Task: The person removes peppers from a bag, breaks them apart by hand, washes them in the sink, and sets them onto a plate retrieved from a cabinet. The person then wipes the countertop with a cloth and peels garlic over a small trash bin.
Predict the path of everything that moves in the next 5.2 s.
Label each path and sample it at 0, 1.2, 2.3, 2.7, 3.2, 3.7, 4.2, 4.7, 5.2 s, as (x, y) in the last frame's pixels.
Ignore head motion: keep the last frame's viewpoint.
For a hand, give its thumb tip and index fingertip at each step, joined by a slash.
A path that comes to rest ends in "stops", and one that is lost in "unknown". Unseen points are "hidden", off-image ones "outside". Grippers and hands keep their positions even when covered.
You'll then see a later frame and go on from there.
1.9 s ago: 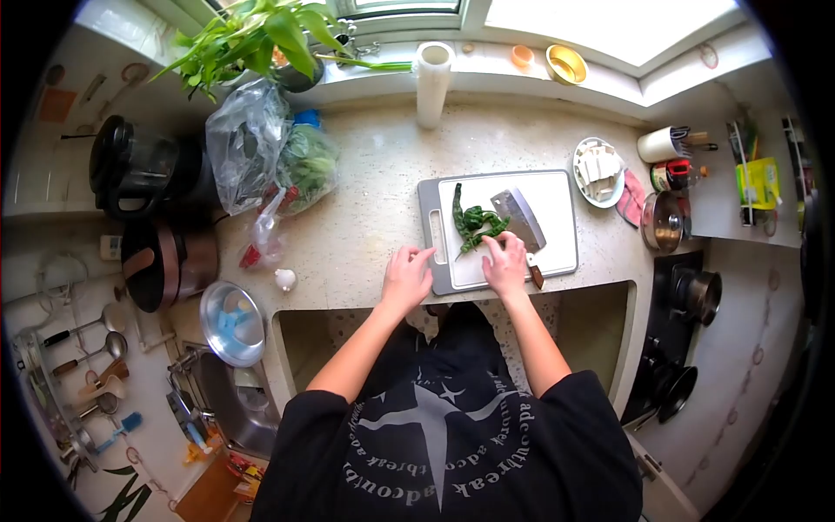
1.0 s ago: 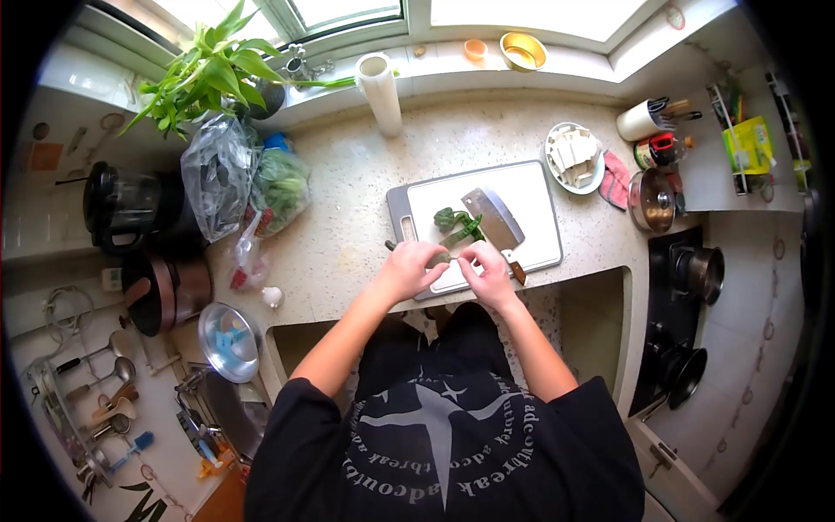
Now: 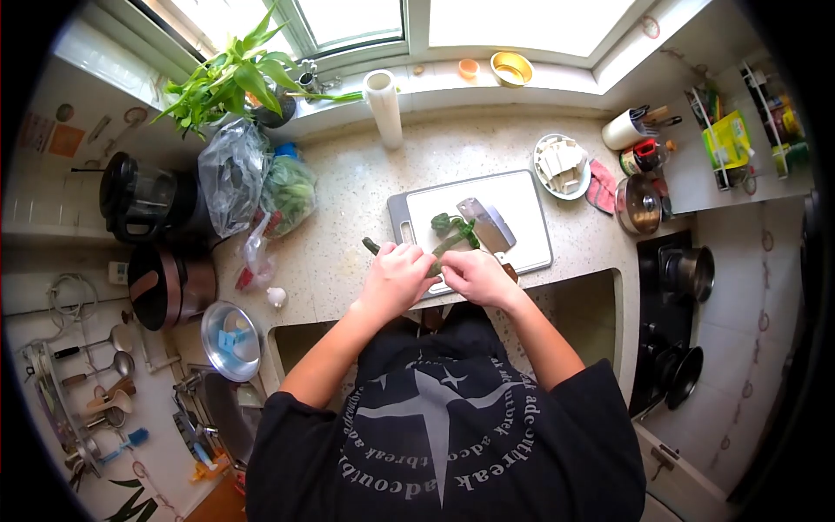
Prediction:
long dark green pepper: (406, 260) (430, 273) (425, 281) (427, 282) (430, 283) (420, 269) (427, 261) (427, 263) (414, 261)
left hand: (435, 283)/(432, 263) (447, 283)/(446, 271) (440, 295)/(437, 286) (440, 298)/(437, 285) (443, 304)/(436, 287) (445, 293)/(435, 274) (453, 280)/(441, 264) (439, 273)/(434, 266) (416, 250)/(414, 276)
right hand: (444, 270)/(449, 271) (453, 279)/(453, 274) (451, 290)/(458, 286) (452, 289)/(455, 291) (453, 290)/(455, 299) (452, 283)/(456, 283) (461, 270)/(461, 271) (451, 273)/(454, 268) (435, 273)/(440, 272)

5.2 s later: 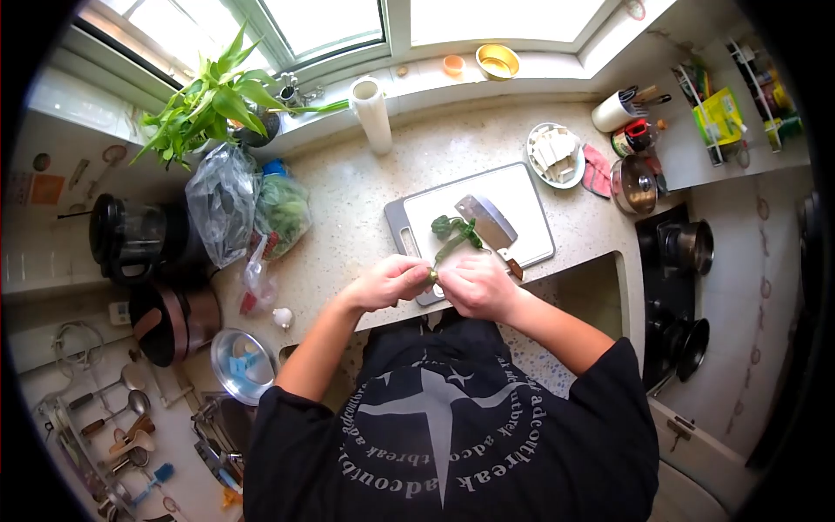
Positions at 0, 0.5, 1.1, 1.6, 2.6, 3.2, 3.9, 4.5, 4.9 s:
long dark green pepper: (424, 277) (503, 244) (508, 247) (500, 248) (498, 256) (500, 246) (429, 205) stops
left hand: (427, 268)/(425, 292) (477, 240)/(484, 265) (506, 267)/(492, 248) (500, 271)/(486, 251) (499, 278)/(490, 256) (494, 261)/(489, 260) (440, 213)/(431, 202) (441, 228)/(430, 232) (453, 232)/(448, 223)
right hand: (447, 287)/(452, 286) (498, 253)/(506, 258) (508, 257)/(506, 249) (500, 256)/(502, 254) (502, 265)/(502, 266) (504, 268)/(515, 264) (474, 261)/(483, 257) (473, 240)/(480, 229) (457, 229)/(468, 228)

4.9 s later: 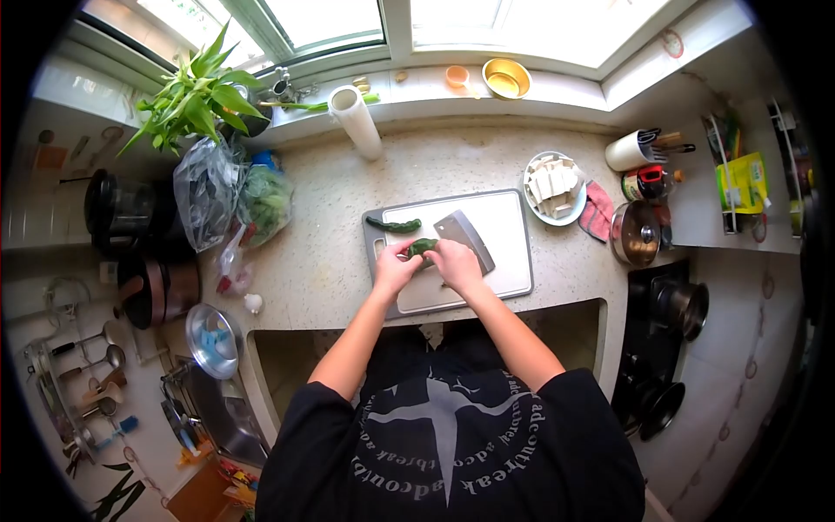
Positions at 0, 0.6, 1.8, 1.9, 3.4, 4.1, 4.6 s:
curled dark green pepper: (419, 248) (427, 264) (431, 277) (429, 276) (428, 266) stops
left hand: (421, 256)/(419, 244) (431, 256)/(431, 255) (434, 262)/(440, 270) (432, 262)/(440, 270) (429, 255)/(425, 249) (433, 268)/(435, 252) (432, 264)/(430, 251)
right hand: (426, 254)/(438, 253) (432, 272)/(446, 270) (441, 279)/(448, 273) (441, 279)/(446, 272) (435, 266)/(440, 269) (439, 270)/(450, 270) (437, 266)/(446, 273)

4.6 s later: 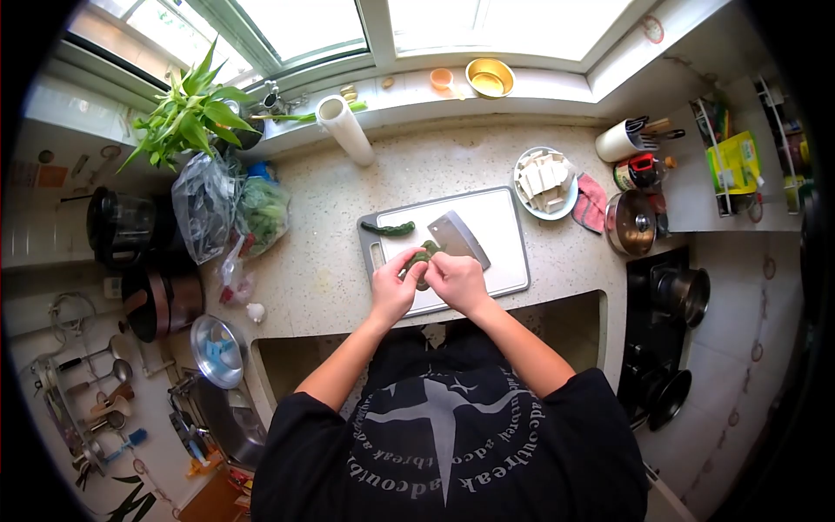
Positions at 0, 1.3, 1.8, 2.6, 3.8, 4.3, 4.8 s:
curled dark green pepper: (417, 264) (401, 251) (392, 240) stops
slender green pepper: hidden (418, 266) (418, 266) (420, 271) (422, 277) (385, 269) (381, 282)
left hand: (424, 263)/(422, 251) (401, 247)/(407, 238) (397, 247)/(397, 234) (426, 262)/(420, 266) (425, 281)/(430, 282) (403, 276)/(402, 262) (436, 268)/(441, 252)
right hand: (429, 266)/(438, 271) (446, 272)/(453, 275) (445, 286)/(446, 285) (427, 278)/(433, 274) (440, 268)/(436, 276) (452, 293)/(462, 285) (459, 288)/(464, 277)

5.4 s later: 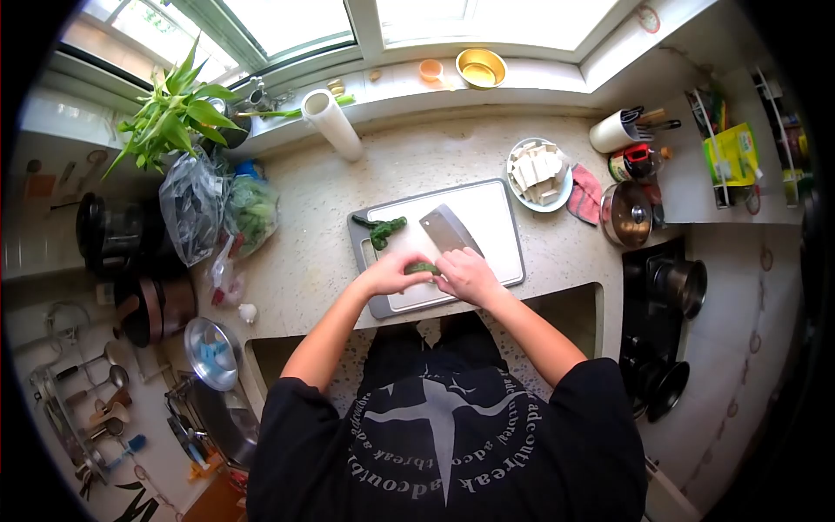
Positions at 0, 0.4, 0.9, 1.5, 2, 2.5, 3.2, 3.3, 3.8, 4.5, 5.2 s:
short light green pepper: (420, 268) (421, 269) (416, 259) (400, 248) stops
small bunch of pepper stems: (433, 280) (433, 280) (433, 280) (440, 278) (440, 277) (433, 272) (359, 388) (356, 418) (375, 500) hidden hidden
left hand: (428, 273)/(428, 266) (430, 273)/(435, 280) (423, 263)/(422, 258) (424, 283)/(429, 266) (430, 278)/(430, 274) (427, 277)/(426, 268) (359, 391)/(350, 388) (360, 419)/(351, 418) (378, 499)/(372, 501) (368, 475)/(364, 472) (375, 332)/(362, 315)
right hand: (439, 280)/(442, 270) (433, 275)/(436, 273) (467, 249)/(463, 265) (456, 281)/(456, 276) (446, 284)/(446, 275) (433, 279)/(436, 268) (369, 382)/(359, 377) (366, 412)/(356, 409) (379, 495)/(372, 495) (377, 442)/(376, 434) (403, 281)/(394, 261)

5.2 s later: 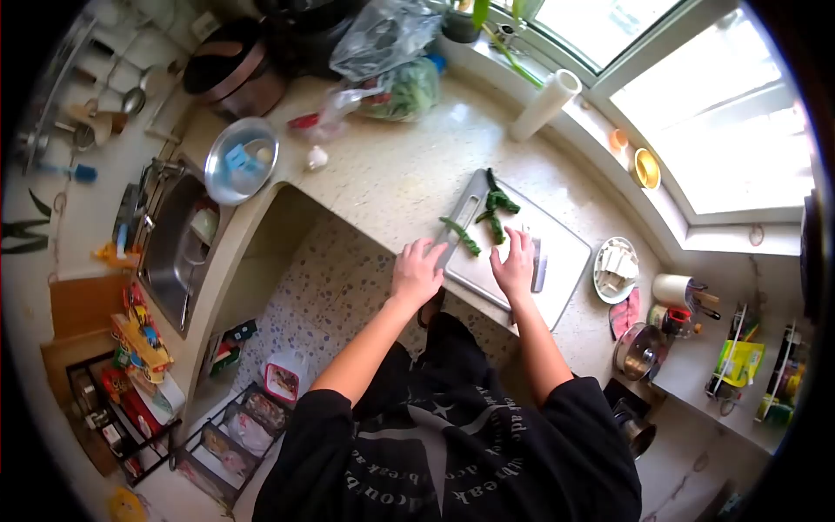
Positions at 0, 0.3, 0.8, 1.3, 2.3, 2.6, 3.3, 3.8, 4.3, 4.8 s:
long dark green pepper: (498, 193) (498, 193) (498, 192) (473, 200) (200, 313) (181, 306) hidden hidden hidden hidden
curled dark green pepper: (491, 207) (491, 207) (490, 205) (473, 207) hidden hidden hidden hidden hidden hidden
slender green pepper: (461, 235) (469, 242) (455, 230) (441, 225) hidden hidden hidden hidden hidden hidden
short light green pepper: (497, 228) (499, 222) (485, 229) (469, 236) hidden hidden hidden hidden hidden hidden
bunch of green peppers: hidden hidden hidden hidden (196, 334) (178, 322) (168, 256) (174, 240) (164, 249) (167, 251)
chrome faucet handle: hidden hidden hidden hidden (139, 194) (139, 194) (151, 172) stops
left hand: (438, 270)/(443, 246) (467, 240)/(478, 230) (463, 232)/(460, 224) (455, 224)/(453, 214) (187, 333)/(196, 318) (167, 322)/(174, 305) (158, 258)/(165, 246) (162, 237)/(169, 230) (155, 246)/(163, 241) (161, 246)/(170, 244)
right hand: (497, 250)/(508, 229) (500, 224)/(514, 187) (499, 222)/(503, 194) (468, 213)/(481, 194) (197, 347)/(180, 324) (188, 303)/(181, 280) (157, 193)/(157, 171) (172, 216)/(171, 210) (160, 245)/(166, 242) (163, 235)/(168, 234)

